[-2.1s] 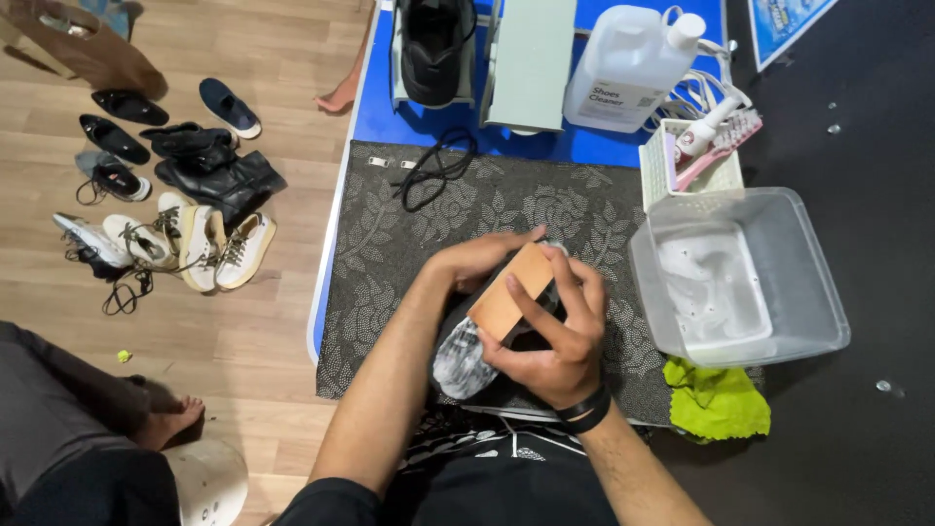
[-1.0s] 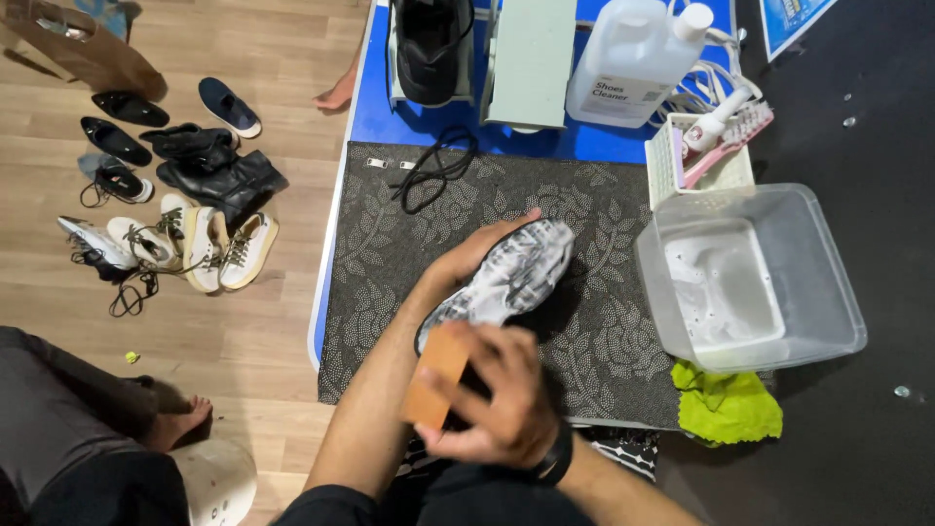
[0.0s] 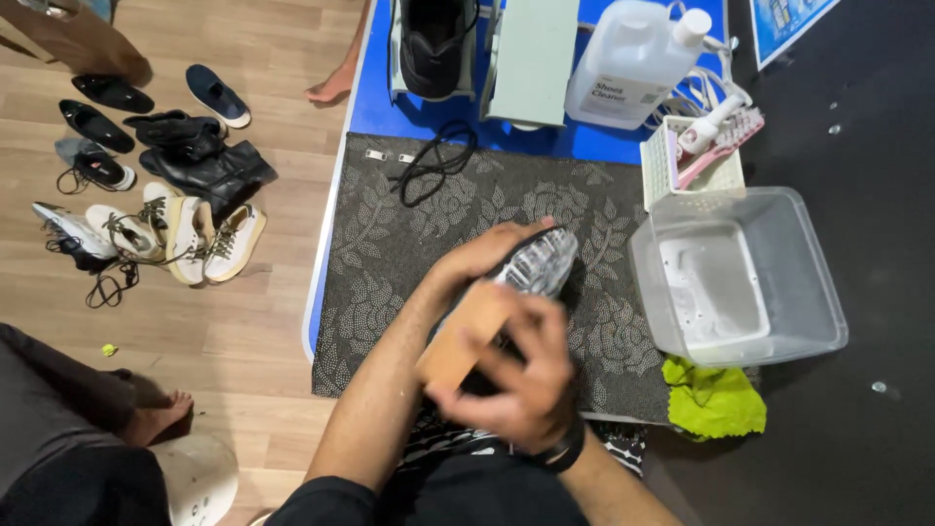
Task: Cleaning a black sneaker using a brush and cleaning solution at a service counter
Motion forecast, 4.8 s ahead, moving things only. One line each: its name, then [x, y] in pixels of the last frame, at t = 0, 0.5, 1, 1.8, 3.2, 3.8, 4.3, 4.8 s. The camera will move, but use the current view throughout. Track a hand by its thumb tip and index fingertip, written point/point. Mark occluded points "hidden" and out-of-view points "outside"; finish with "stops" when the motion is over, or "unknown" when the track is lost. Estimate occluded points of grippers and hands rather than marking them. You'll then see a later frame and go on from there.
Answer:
black sneaker with soapy sole: [510, 289] [509, 288] [509, 290] [509, 299] [476, 279] [479, 279] [480, 294] [487, 298]
wooden shoe brush: [465, 338] [452, 354] [458, 356] [505, 296] [557, 255] [541, 271] [486, 304] [487, 298]
left hand: [553, 222]/[546, 257] [551, 220]/[535, 256] [549, 218]/[546, 252] [538, 232]/[548, 229] [531, 240]/[543, 242] [513, 230]/[525, 238] [518, 253]/[521, 255] [533, 253]/[542, 259]
right hand: [444, 376]/[477, 330] [431, 389]/[461, 339] [437, 388]/[463, 341] [471, 333]/[505, 291] [518, 298]/[555, 257] [507, 309]/[542, 267] [461, 345]/[480, 297] [462, 339]/[480, 289]

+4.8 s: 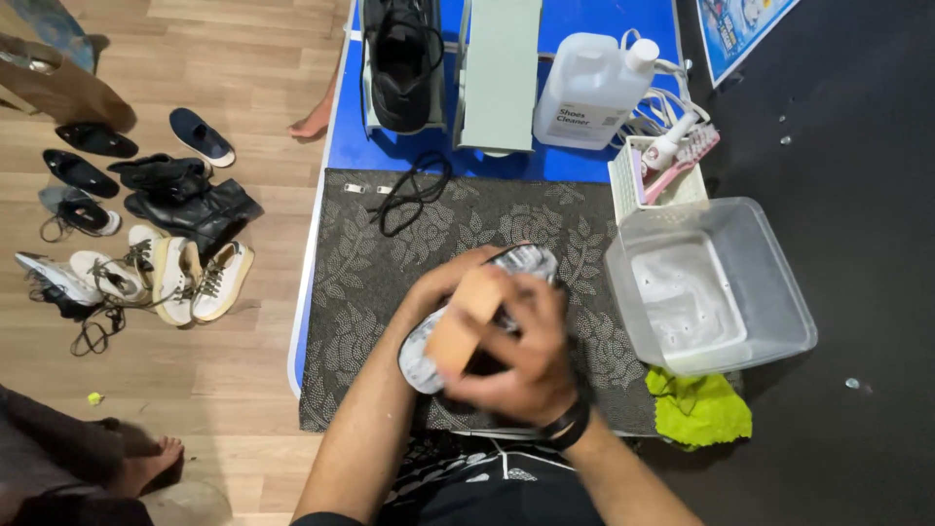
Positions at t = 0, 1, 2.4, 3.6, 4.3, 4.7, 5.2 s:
black sneaker with soapy sole: [473, 317] [467, 311] [463, 310] [470, 317] [459, 314] [451, 315] [459, 316]
wooden shoe brush: [467, 319] [473, 318] [451, 308] [514, 290] [511, 294] [520, 304] [538, 274]
left hand: [515, 271]/[525, 276] [500, 265]/[510, 260] [498, 266]/[507, 264] [518, 244]/[528, 261] [495, 241]/[514, 247] [472, 304]/[490, 307] [498, 292]/[510, 301]
right hand: [446, 360]/[459, 310] [442, 352]/[469, 303] [596, 443]/[598, 399] [488, 328]/[523, 265] [486, 332]/[524, 271] [492, 341]/[542, 278] [507, 318]/[540, 267]

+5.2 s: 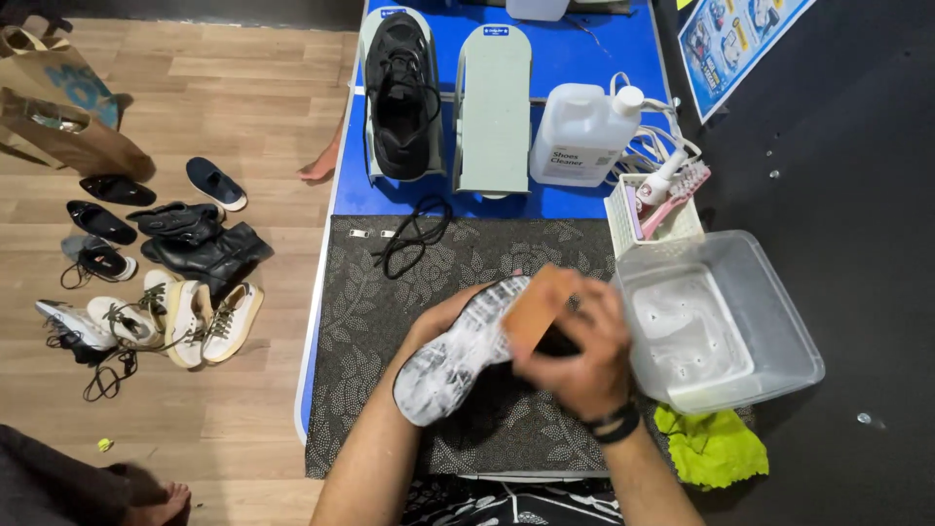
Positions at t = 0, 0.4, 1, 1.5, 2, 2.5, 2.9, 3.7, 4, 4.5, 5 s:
black sneaker with soapy sole: [465, 351] [477, 357] [469, 364] [478, 355] [468, 361] [470, 357] [473, 350] [460, 344] [465, 345] [455, 334] [461, 340]
wooden shoe brush: [538, 308] [543, 289] [484, 336] [537, 288] [505, 315] [508, 326] [531, 332] [548, 301] [551, 291] [506, 336] [542, 295]
left hand: [502, 326]/[514, 334] [517, 283]/[531, 288] [513, 301]/[530, 305] [511, 300]/[523, 299] [509, 287]/[522, 292] [514, 272]/[530, 294] [519, 273]/[517, 288] [471, 318]/[482, 325] [464, 308]/[479, 309] [451, 297]/[470, 287] [464, 299]/[481, 298]
right hand: [509, 353]/[539, 301] [515, 321]/[548, 275] [469, 371]/[492, 311] [508, 321]/[543, 273] [481, 351]/[518, 290] [482, 367]/[506, 310] [498, 370]/[531, 305] [518, 334]/[546, 281] [521, 328]/[551, 277] [483, 382]/[509, 312] [514, 324]/[541, 275]

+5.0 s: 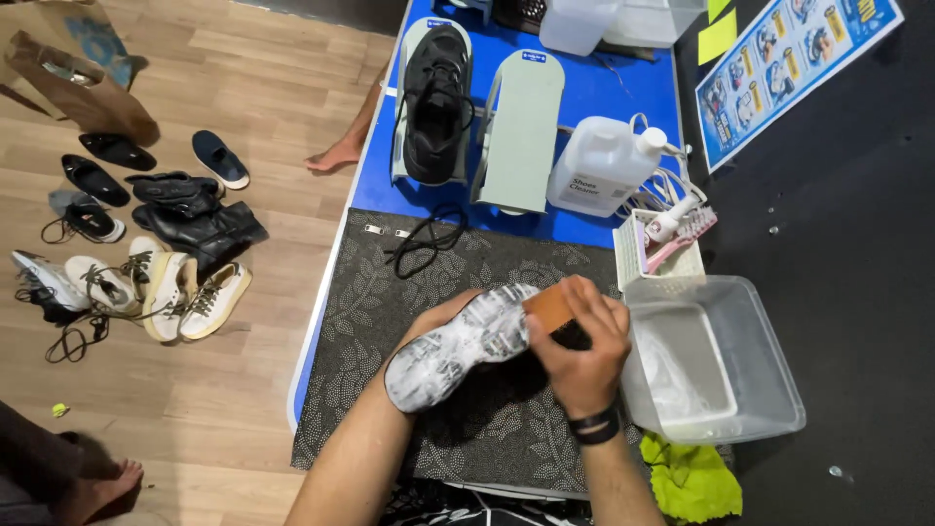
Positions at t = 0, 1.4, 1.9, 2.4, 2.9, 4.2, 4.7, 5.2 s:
black sneaker with soapy sole: [465, 343] [478, 348] [480, 353] [488, 359] [490, 367] stops
wooden shoe brush: [554, 308] [547, 315] [477, 355] [477, 354] [544, 306] [488, 333] [504, 324] [490, 335]
left hand: [473, 304]/[490, 305] [510, 303]/[521, 308] [526, 295]/[533, 297] [521, 319]/[537, 294] [524, 317]/[532, 316] [521, 329]/[531, 313] [527, 324]/[518, 330] [525, 322]/[530, 317]
right hand: [522, 333]/[555, 290] [512, 343]/[546, 301] [456, 387]/[476, 340] [456, 387]/[472, 344] [512, 341]/[531, 301] [449, 379]/[473, 334] [472, 364]/[485, 327] [449, 375]/[469, 331]

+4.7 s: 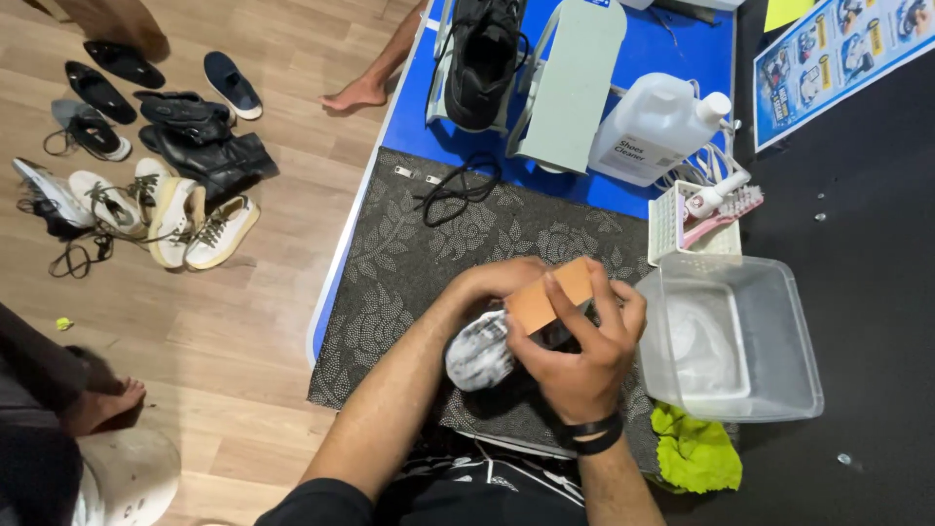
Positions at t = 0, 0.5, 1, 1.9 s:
wooden shoe brush: [549, 297] [535, 306] [488, 314] [561, 316]
left hand: [550, 297]/[540, 301] [548, 294]/[554, 290] [566, 287]/[559, 289] [539, 285]/[544, 290]
right hand: [509, 334]/[532, 298] [487, 342]/[517, 300] [451, 357]/[468, 305] [518, 350]/[550, 305]

